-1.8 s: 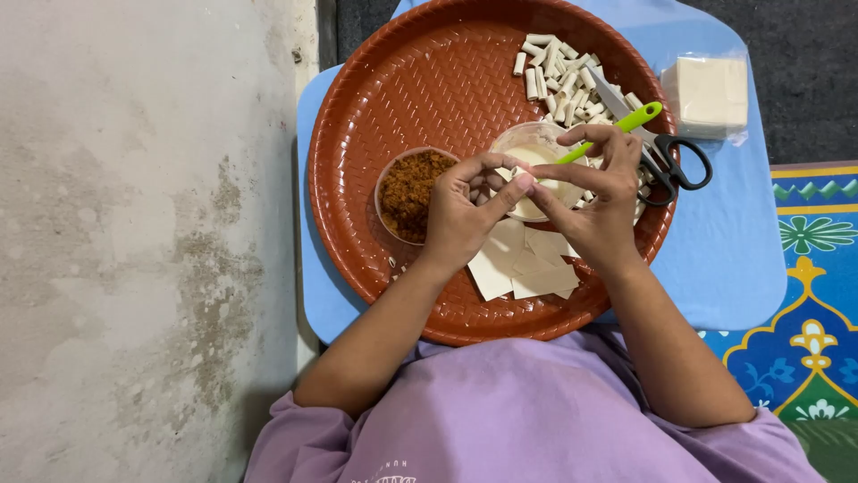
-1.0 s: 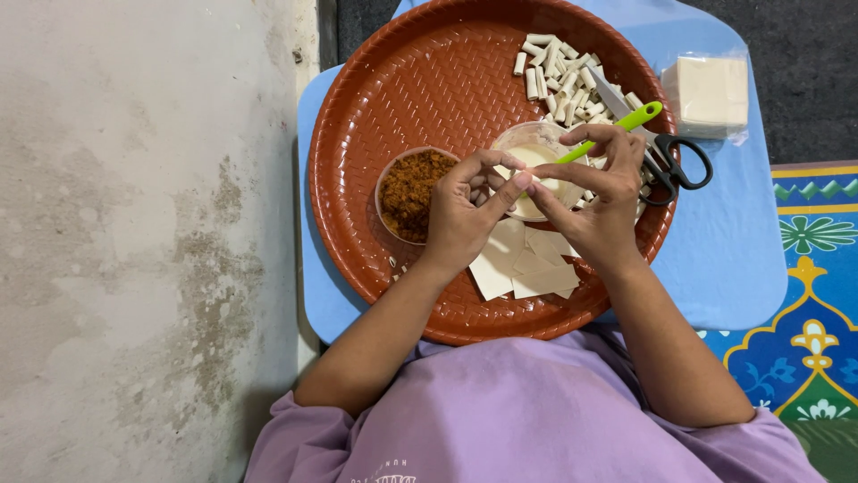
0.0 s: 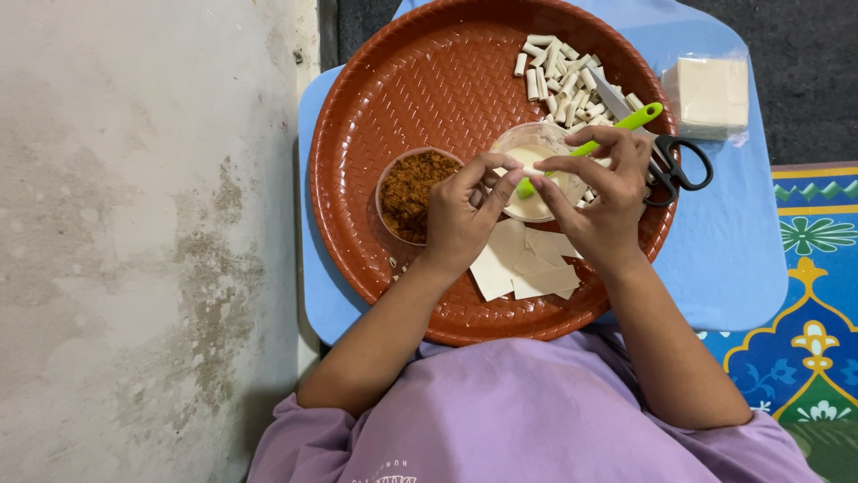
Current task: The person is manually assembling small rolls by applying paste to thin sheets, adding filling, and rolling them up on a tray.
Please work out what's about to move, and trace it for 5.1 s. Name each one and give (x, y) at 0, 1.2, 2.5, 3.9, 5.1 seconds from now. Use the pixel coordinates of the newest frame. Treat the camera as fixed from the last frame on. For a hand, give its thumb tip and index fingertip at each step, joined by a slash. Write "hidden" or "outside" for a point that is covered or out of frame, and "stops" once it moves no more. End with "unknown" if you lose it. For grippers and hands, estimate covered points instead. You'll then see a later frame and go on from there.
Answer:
small white pastry roll: (532, 172) (558, 64) hidden hidden hidden
left hand: (516, 172)/(515, 168) (499, 168)/(500, 147) (483, 158)/(477, 126) (493, 163)/(494, 135) (496, 173)/(492, 154)
right hand: (531, 172)/(537, 164) (558, 63)/(557, 54) (574, 282)/(563, 255) (569, 271)/(568, 269) (566, 264)/(564, 260)

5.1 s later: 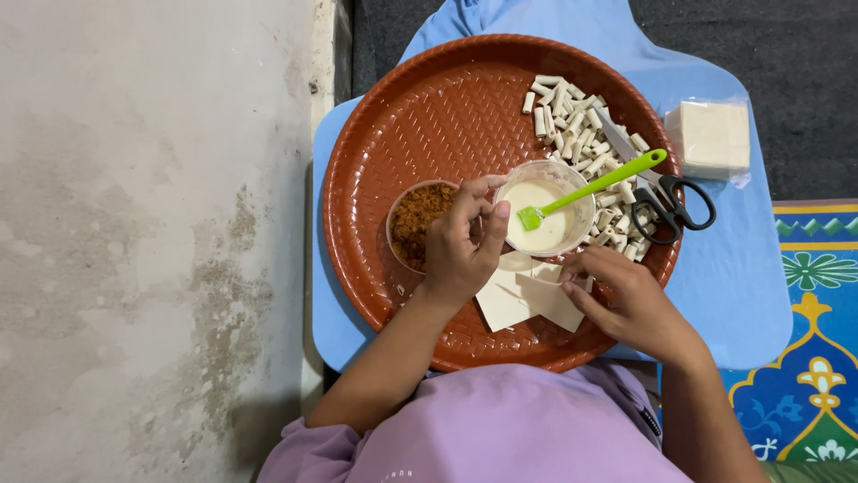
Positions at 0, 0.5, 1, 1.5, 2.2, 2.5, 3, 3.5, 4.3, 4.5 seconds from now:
thin white pastry wrapper: (542, 274) (528, 271) (522, 274) (534, 272) (531, 271) (529, 272) (515, 248) (503, 239) (489, 211) (472, 203)
left hand: (502, 204)/(499, 185) (535, 277)/(519, 257) (519, 276)/(518, 273) (518, 277)/(520, 271) (518, 279)/(516, 284) (516, 279)/(518, 283) (502, 259)/(502, 268) (493, 245)/(496, 248) (482, 222)/(488, 232) (468, 213)/(476, 216)
right hand: (569, 291)/(567, 287) (564, 275)/(560, 271) (550, 254)/(553, 225) (651, 221)/(674, 207) (627, 196)/(668, 165) (626, 196)/(666, 164) (588, 189)/(608, 152) (581, 186)/(596, 152) (594, 179)/(601, 160) (589, 197)/(626, 178)

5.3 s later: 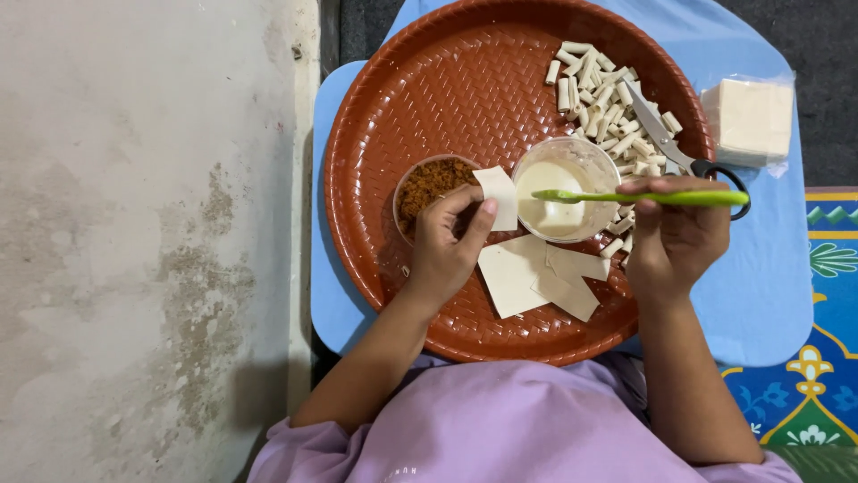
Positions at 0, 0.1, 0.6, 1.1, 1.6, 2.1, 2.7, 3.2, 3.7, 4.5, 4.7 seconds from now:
green silicone brush: (638, 197) (643, 204) (627, 169) stops
thin white pastry wrapper: (497, 196) (504, 197) (448, 176) (427, 179) (429, 182) (423, 181) (427, 180) (425, 180) (432, 180) (448, 185) (448, 183)
left hand: (491, 208)/(500, 198) (498, 210)/(507, 202) (456, 197)/(453, 184) (429, 195)/(440, 197) (431, 197)/(437, 198) (421, 195)/(433, 199) (425, 195)/(434, 201) (424, 193)/(433, 198) (432, 194)/(435, 192) (444, 197)/(444, 191) (443, 199)/(445, 194)
right hand: (639, 197)/(664, 188) (648, 200)/(675, 199) (647, 149)/(800, 134) (473, 216)/(475, 200) (464, 217)/(471, 206) (463, 213)/(471, 205) (465, 210)/(468, 204) (467, 220)/(470, 203) (471, 215)/(474, 206) (468, 188)/(470, 198) (477, 181)/(473, 199)

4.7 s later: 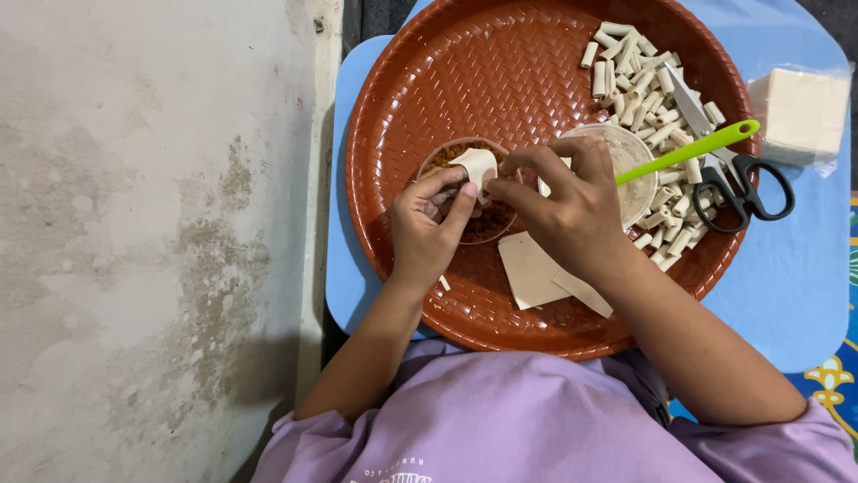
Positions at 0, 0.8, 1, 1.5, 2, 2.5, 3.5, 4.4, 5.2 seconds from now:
left hand: (471, 186)/(472, 180) (485, 199)/(475, 184) (480, 195)/(471, 183) (476, 192)/(467, 178) (477, 194)/(470, 179) (480, 194)/(472, 178) (482, 187)/(473, 176) (474, 187)/(466, 174) (487, 192)/(478, 183)
right hand: (505, 168)/(500, 187) (501, 175)/(505, 187) (499, 181)/(503, 183) (507, 183)/(509, 184) (507, 185)/(510, 186) (505, 193)/(505, 188) (500, 194)/(501, 183) (506, 175)/(502, 185) (509, 180)/(508, 182)

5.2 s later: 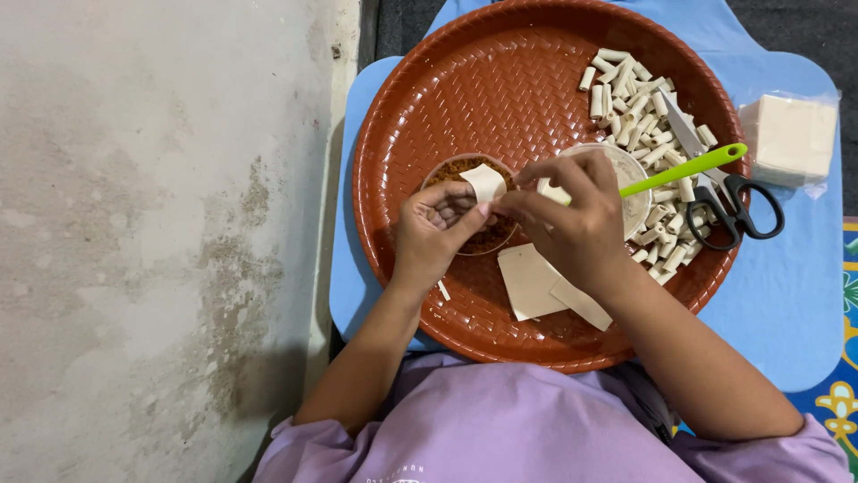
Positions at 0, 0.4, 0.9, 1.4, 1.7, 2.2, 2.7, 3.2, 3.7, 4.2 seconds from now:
right hand: (508, 194)/(507, 197) (511, 183)/(508, 204) (518, 182)/(507, 199) (526, 184)/(504, 201) (514, 183)/(504, 197) (513, 186)/(507, 203) (513, 184)/(507, 198) (508, 192)/(512, 201) (510, 189)/(506, 208) (513, 181)/(509, 196)

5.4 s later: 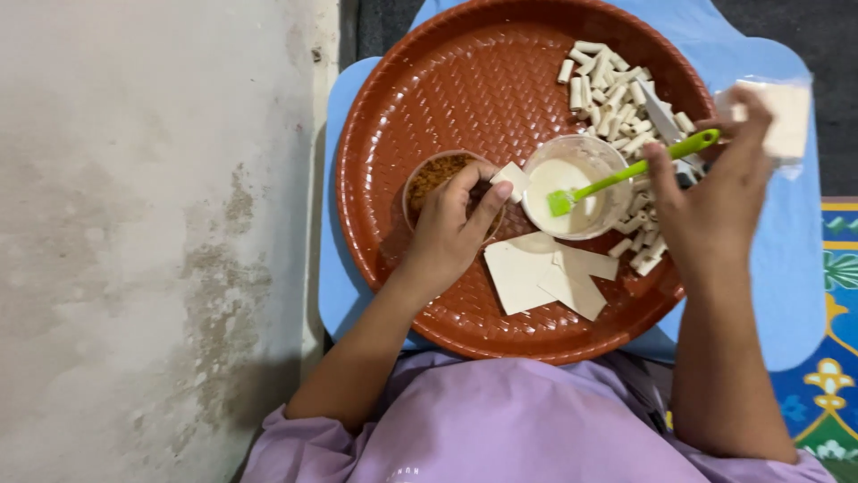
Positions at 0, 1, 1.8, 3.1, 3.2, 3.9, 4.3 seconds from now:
green silicone brush: (634, 169) (711, 223) (705, 222) (641, 182) stops
thin white pastry wrapper: (509, 181) (552, 175) (560, 169) (561, 177) (566, 181) stops
left hand: (506, 187)/(504, 185) (545, 177)/(545, 170) (552, 176)/(552, 164) (560, 181)/(551, 182) (563, 181)/(550, 189) (573, 188)/(573, 187) (582, 198)/(571, 188)
right hand: (653, 152)/(735, 90) (759, 252)/(752, 233) (750, 244)/(740, 227) (580, 194)/(601, 195) (568, 197)/(584, 196) (585, 183)/(594, 190) (586, 184)/(595, 189)

